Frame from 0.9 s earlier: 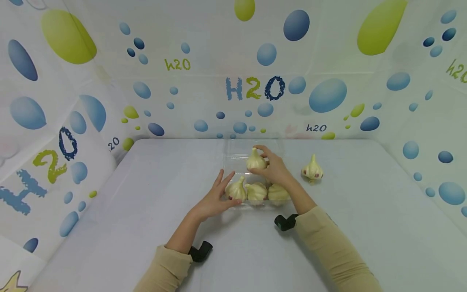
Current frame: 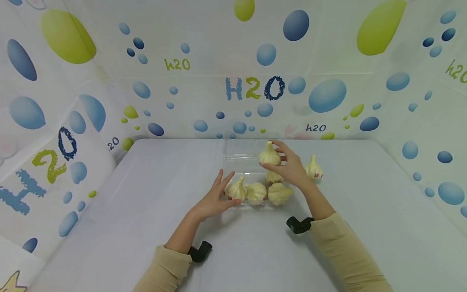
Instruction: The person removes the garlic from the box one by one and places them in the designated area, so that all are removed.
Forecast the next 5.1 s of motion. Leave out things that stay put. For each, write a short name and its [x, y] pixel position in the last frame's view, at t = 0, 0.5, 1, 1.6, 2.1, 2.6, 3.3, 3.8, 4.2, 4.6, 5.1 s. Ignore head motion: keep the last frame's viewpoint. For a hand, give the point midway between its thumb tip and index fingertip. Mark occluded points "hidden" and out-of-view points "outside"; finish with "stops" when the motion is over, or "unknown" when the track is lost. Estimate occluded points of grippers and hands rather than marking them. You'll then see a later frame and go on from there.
cream garlic bulb: [270, 157] [284, 157] [301, 156] [317, 157] [328, 156] [335, 157] [337, 162] [335, 168] stops
right hand: [261, 152] [275, 152] [293, 152] [310, 152] [322, 151] [329, 151] [330, 158] [327, 164] stops

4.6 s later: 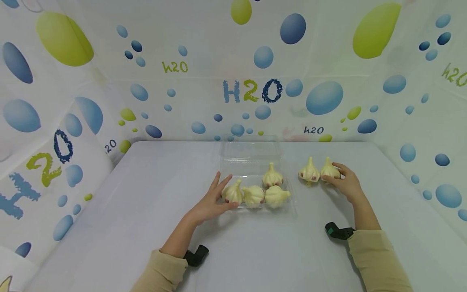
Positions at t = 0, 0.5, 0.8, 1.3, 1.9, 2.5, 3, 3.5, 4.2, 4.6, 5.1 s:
right hand: [323, 170] [325, 168] [331, 163] [330, 157] [317, 155] [302, 158] [289, 158] [278, 160] [267, 164] [261, 168] [258, 171]

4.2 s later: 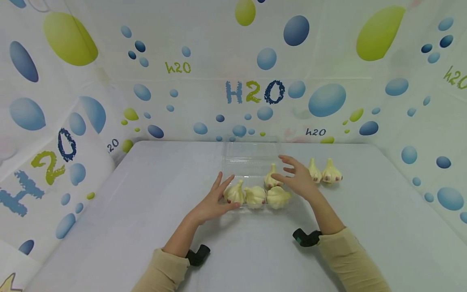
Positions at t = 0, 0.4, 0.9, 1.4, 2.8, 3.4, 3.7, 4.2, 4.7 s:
cream garlic bulb: [274, 178] [274, 178] [273, 177] [268, 178] [266, 176] [270, 171] [275, 171] [287, 167] [302, 165]
right hand: [269, 165] [263, 168] [260, 172] [257, 176] [258, 175] [263, 170] [267, 169] [280, 166] [296, 161]

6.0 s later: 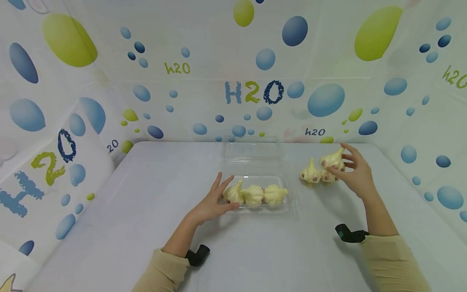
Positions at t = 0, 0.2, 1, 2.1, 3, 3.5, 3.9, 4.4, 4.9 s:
cream garlic bulb: [333, 162] [338, 163] [355, 168] [349, 172] stops
right hand: [330, 155] [334, 155] [349, 160] [343, 167] [341, 165] [347, 163] [349, 161] [346, 157] [331, 156]

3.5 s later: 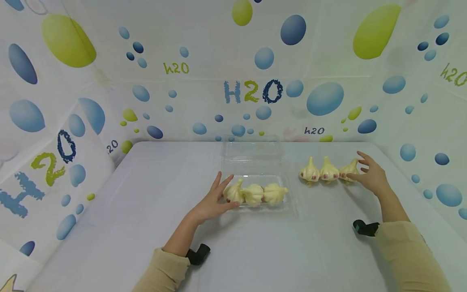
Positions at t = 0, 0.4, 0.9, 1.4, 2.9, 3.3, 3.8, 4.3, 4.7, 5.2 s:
right hand: [346, 162] [348, 160] [345, 155] [330, 155] [276, 159] [266, 161] [258, 164] [248, 168] [241, 171] [235, 174]

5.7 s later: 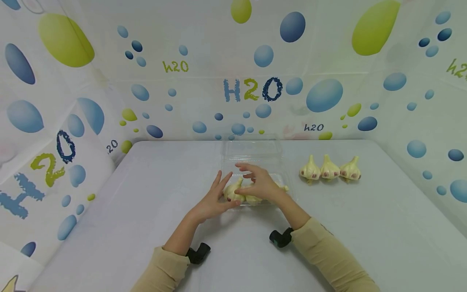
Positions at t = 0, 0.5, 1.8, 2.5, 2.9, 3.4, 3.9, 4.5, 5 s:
cream garlic bulb: [233, 191] [233, 191] [233, 191] [234, 188] [236, 185] [241, 179] [249, 172] [259, 169] [267, 168]
right hand: [229, 178] [226, 185] [226, 192] [226, 190] [227, 187] [233, 181] [241, 174] [250, 171] [258, 168]

